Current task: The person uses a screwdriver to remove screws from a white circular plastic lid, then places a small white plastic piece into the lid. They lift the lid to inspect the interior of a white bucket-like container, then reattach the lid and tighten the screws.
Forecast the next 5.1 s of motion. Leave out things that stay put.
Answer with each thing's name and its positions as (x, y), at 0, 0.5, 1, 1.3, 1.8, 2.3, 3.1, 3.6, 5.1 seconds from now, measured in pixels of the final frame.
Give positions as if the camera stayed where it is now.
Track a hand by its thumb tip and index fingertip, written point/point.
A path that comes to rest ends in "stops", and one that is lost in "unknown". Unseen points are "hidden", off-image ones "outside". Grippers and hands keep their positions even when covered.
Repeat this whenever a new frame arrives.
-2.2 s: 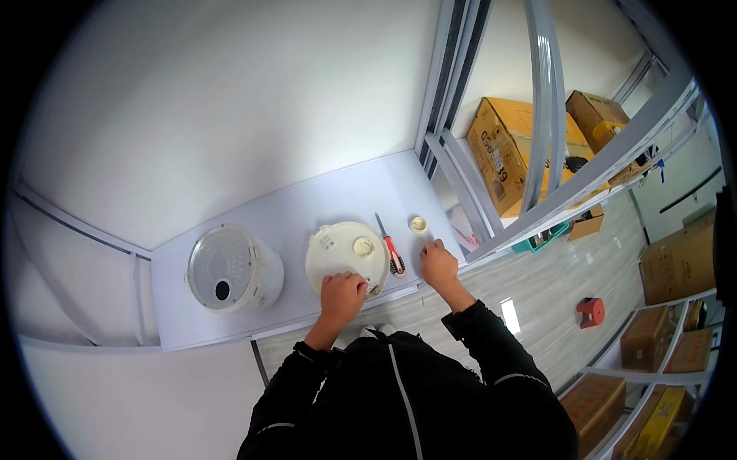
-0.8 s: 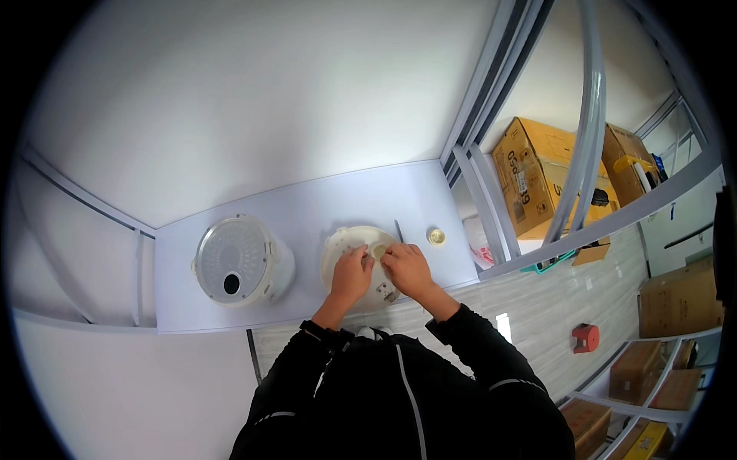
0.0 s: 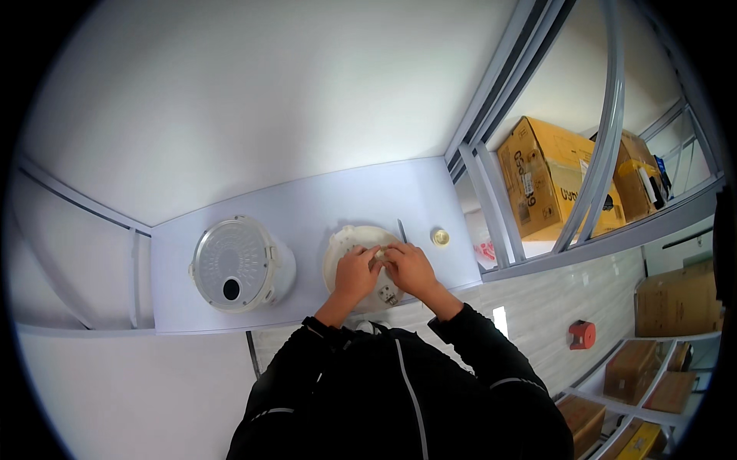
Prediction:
small cream plastic valve cap: (440, 237) (440, 237) (440, 237) (440, 237) (440, 236) (439, 243) (389, 268) (390, 263) (396, 266)
left hand: (379, 264)/(380, 249) (378, 266)/(378, 248) (376, 271)/(375, 249) (375, 273)/(373, 249) (377, 281)/(368, 251) (369, 285)/(373, 257) (385, 291)/(381, 260) (385, 282)/(377, 255) (396, 277)/(385, 261)
right hand: (387, 264)/(386, 256) (392, 273)/(388, 267) (389, 276)/(378, 252) (386, 270)/(385, 248) (437, 251)/(441, 226) (433, 250)/(440, 231) (391, 278)/(393, 261) (391, 274)/(392, 253) (398, 277)/(401, 252)

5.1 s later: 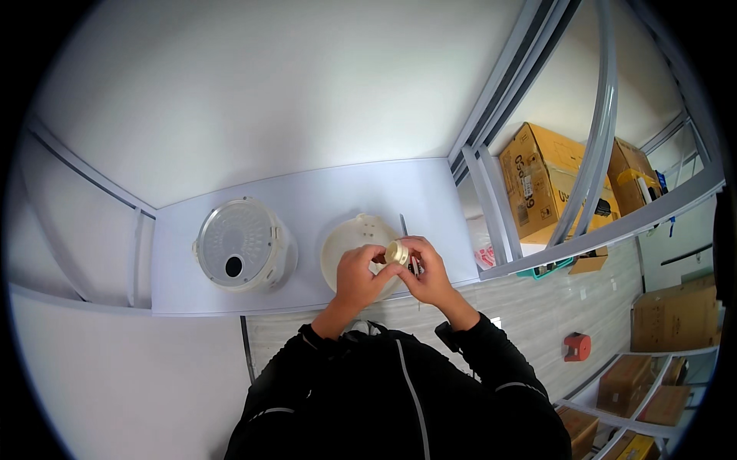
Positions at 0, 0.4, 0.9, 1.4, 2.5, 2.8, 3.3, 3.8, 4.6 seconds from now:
left hand: (396, 266)/(386, 250) (400, 269)/(394, 244) (393, 275)/(384, 244) (385, 284)/(376, 254) stops
right hand: (398, 266)/(401, 241) (405, 266)/(407, 245) (403, 268)/(405, 249) (395, 274)/(392, 257) (394, 270)/(386, 260) (394, 271)/(386, 260) (393, 270)/(385, 259) (393, 272)/(382, 259) (385, 267)/(393, 248)

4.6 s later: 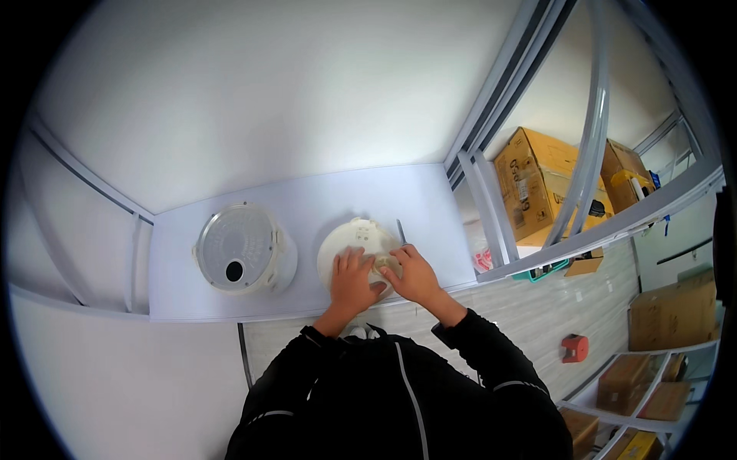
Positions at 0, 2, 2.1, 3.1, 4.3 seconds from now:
white round cooker lid: (359, 260) (383, 259) (382, 259) (264, 303) (190, 263)
left hand: (381, 286)/(373, 257) (336, 252)/(322, 226) (336, 252)/(321, 227) (234, 310)/(223, 280) (169, 269)/(161, 251)
right hand: (384, 271)/(391, 253) (423, 265)/(428, 226) (421, 269)/(427, 227) (278, 261)/(275, 236) (213, 275)/(236, 238)

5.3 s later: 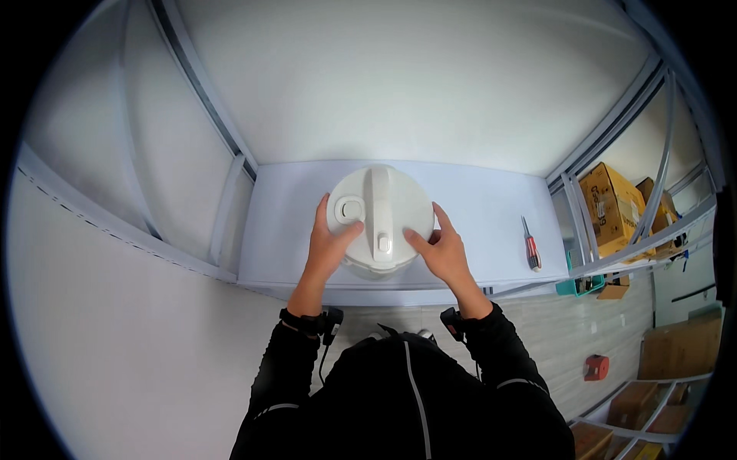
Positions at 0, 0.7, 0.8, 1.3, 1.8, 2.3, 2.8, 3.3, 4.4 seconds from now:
left hand: (358, 222)/(328, 195) (330, 211)/(326, 199) (330, 210)/(327, 198) (328, 214)/(325, 204) (335, 217)/(330, 205) (356, 230)/(326, 211) (366, 234)/(326, 211) (357, 230)/(324, 208) (361, 233)/(330, 213)

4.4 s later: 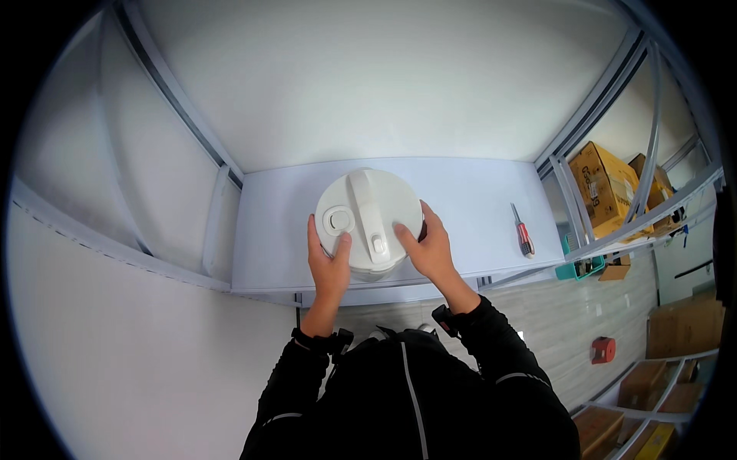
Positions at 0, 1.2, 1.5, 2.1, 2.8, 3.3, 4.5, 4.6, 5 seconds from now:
white round cooker lid: (368, 220) (370, 220) (390, 224) (408, 215) (419, 218) (415, 217) (418, 205) (424, 195) (441, 145)
white rice cooker body: (370, 275) (372, 274) (385, 277) (400, 267) (408, 266) (404, 268) (402, 247) (400, 239) (398, 230)
right hand: (396, 228)/(418, 205) (398, 232)/(422, 208) (428, 228)/(441, 219) (462, 241)/(472, 219) (399, 254)/(402, 228) (390, 228)/(401, 227) (394, 207)/(400, 199) (404, 179)/(404, 182) (450, 106)/(426, 123)

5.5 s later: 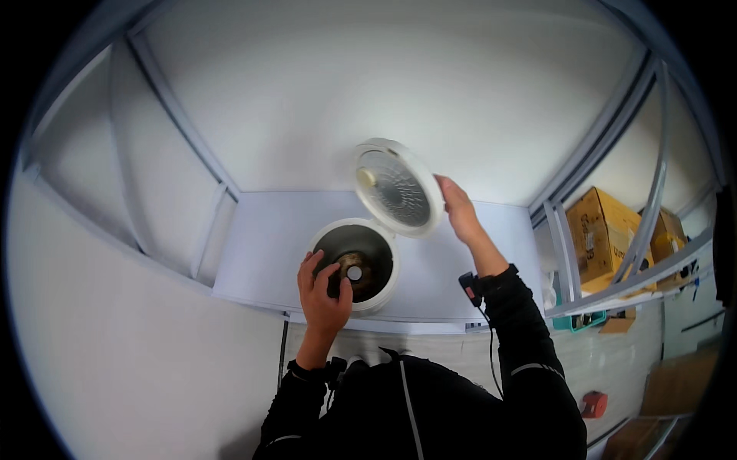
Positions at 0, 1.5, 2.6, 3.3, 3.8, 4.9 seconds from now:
white round cooker lid: (398, 187) (393, 187) (393, 187) (393, 187) (393, 187) (353, 255)
red-handled screwdriver: hidden (478, 289) (365, 270) (364, 269) (436, 264) (411, 296)
white rice cooker body: (352, 266) (355, 268) (352, 264) (352, 264) (354, 264) (331, 297)
left hand: (343, 281)/(337, 267) (382, 300)/(384, 293) (350, 310)/(329, 294) (352, 312)/(330, 295) (350, 310)/(330, 295) (326, 304)/(298, 248)
right hand: (441, 179)/(425, 179) (482, 298)/(507, 273) (368, 279)/(381, 260) (364, 276)/(377, 260) (441, 255)/(447, 238) (389, 299)/(389, 280)

